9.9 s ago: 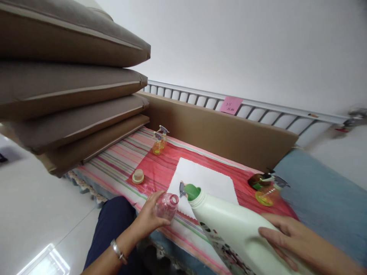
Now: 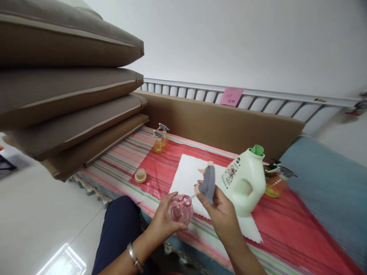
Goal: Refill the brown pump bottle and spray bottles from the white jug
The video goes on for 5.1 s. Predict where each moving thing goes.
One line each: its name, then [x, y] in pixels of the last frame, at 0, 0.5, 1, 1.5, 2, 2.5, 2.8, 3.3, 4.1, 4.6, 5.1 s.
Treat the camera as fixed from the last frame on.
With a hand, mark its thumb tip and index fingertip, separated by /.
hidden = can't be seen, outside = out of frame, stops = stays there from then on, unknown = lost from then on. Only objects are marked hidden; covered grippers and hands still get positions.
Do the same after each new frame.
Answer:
pink translucent spray bottle body: [181, 211] [180, 210] [180, 210] [181, 211] [182, 211] [181, 209] [182, 210] [183, 214] [187, 214] [190, 195] [187, 195]
grey and peach trigger spray head: [207, 183] [197, 188] [196, 189] [195, 189] [196, 190] [197, 191] [196, 192] [196, 196] [203, 191] [205, 180] [199, 180]
left hand: [186, 228]/[176, 194] [186, 229]/[176, 193] [185, 228]/[176, 193] [186, 229]/[177, 193] [187, 230]/[178, 193] [186, 226]/[178, 192] [189, 228]/[179, 193] [193, 238]/[178, 198] [193, 230]/[182, 196] [193, 207]/[188, 183] [190, 202]/[184, 179]
right hand: [199, 192]/[199, 184] [191, 196]/[191, 185] [190, 197]/[190, 192] [190, 198]/[189, 193] [190, 199]/[189, 191] [191, 198]/[190, 193] [190, 200]/[191, 193] [188, 203]/[189, 193] [196, 202]/[194, 194] [198, 187]/[196, 182] [191, 185]/[191, 182]

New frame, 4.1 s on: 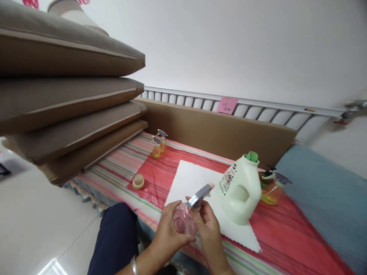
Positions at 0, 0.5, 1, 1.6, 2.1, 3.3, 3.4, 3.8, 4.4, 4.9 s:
pink translucent spray bottle body: [185, 221] [188, 202] [185, 201] [187, 204] [185, 203] [186, 201] [187, 203] [188, 204] [188, 205] [190, 206]
grey and peach trigger spray head: [200, 196] [201, 186] [196, 187] [195, 185] [191, 181] [194, 183] [194, 184] [190, 186] [191, 189] [191, 193]
left hand: [190, 238]/[180, 203] [191, 214]/[186, 189] [188, 209]/[182, 185] [191, 191]/[194, 189] [193, 187]/[191, 184] [194, 192]/[192, 189] [194, 192]/[193, 190] [192, 193]/[191, 182] [192, 195]/[193, 189] [194, 196]/[196, 194]
right hand: [193, 208]/[192, 200] [195, 193]/[194, 188] [189, 191]/[189, 188] [186, 197]/[189, 188] [180, 200]/[187, 187] [182, 201]/[189, 187] [189, 202]/[194, 190] [195, 190]/[190, 179] [192, 184]/[184, 175] [194, 190]/[192, 191]

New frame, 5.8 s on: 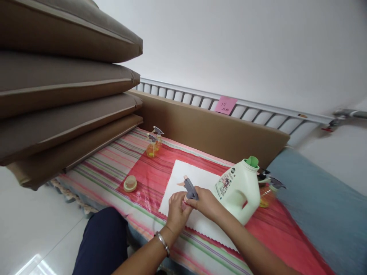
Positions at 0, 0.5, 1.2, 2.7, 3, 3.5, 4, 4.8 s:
left hand: [191, 204]/[189, 195] [186, 200]/[189, 191] [185, 200]/[184, 190] [183, 201]/[185, 191] [183, 205]/[184, 190] [190, 200]/[189, 193] [186, 198]/[189, 195] [188, 202]/[189, 196]
right hand: [191, 200]/[183, 188] [189, 202]/[185, 191] [187, 200]/[185, 193] [184, 197]/[184, 192] [184, 197]/[184, 193] [185, 200]/[183, 196] unknown

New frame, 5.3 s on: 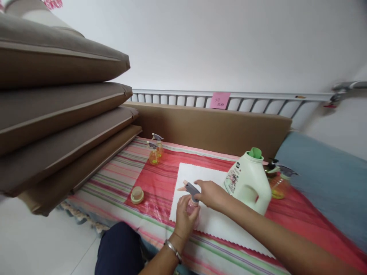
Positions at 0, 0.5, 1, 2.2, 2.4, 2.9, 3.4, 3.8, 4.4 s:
left hand: [196, 206]/[195, 197] [195, 205]/[194, 195] [197, 207]/[194, 194] [174, 234]/[168, 215] [166, 239]/[163, 222] [167, 209]/[175, 228] [170, 193]/[182, 221] [181, 179]/[185, 187] [173, 193]/[172, 191]
right hand: [196, 195]/[194, 185] [194, 192]/[194, 187] [192, 193]/[192, 190] [228, 245]/[223, 244] unknown

